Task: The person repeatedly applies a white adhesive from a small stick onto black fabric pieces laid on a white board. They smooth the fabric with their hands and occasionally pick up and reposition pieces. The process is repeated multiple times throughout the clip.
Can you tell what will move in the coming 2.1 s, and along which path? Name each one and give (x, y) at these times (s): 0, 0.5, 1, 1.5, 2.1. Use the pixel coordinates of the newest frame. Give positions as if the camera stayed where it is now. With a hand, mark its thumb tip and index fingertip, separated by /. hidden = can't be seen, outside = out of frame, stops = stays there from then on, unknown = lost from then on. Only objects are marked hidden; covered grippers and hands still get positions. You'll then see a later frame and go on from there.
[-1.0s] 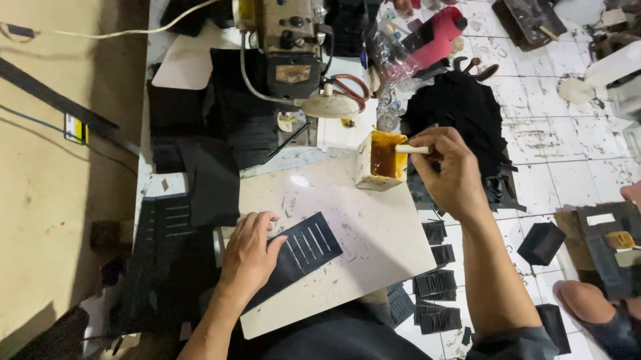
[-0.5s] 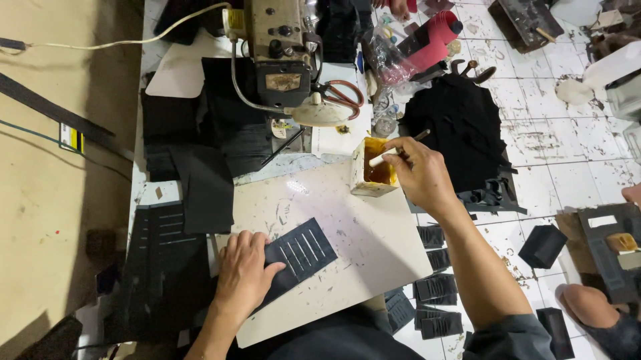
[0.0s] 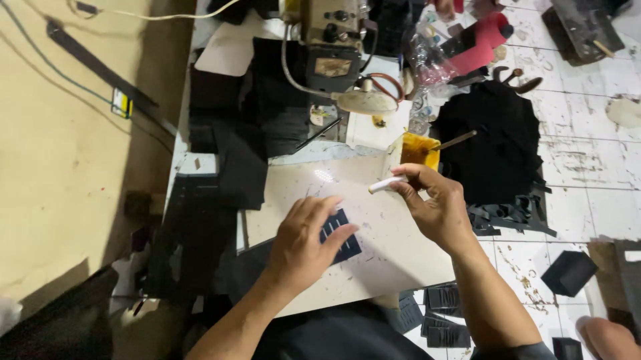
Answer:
small white adhesive stick: (388, 184) (374, 197) (367, 204) (379, 201) (414, 151)
left hand: (357, 229)/(341, 200) (336, 214)/(333, 216) (352, 218)/(352, 216) (281, 204)/(281, 203) (251, 225)/(249, 216)
right hand: (390, 182)/(391, 170) (376, 197)/(375, 187) (367, 209)/(371, 198) (381, 207)/(387, 197) (420, 154)/(414, 142)

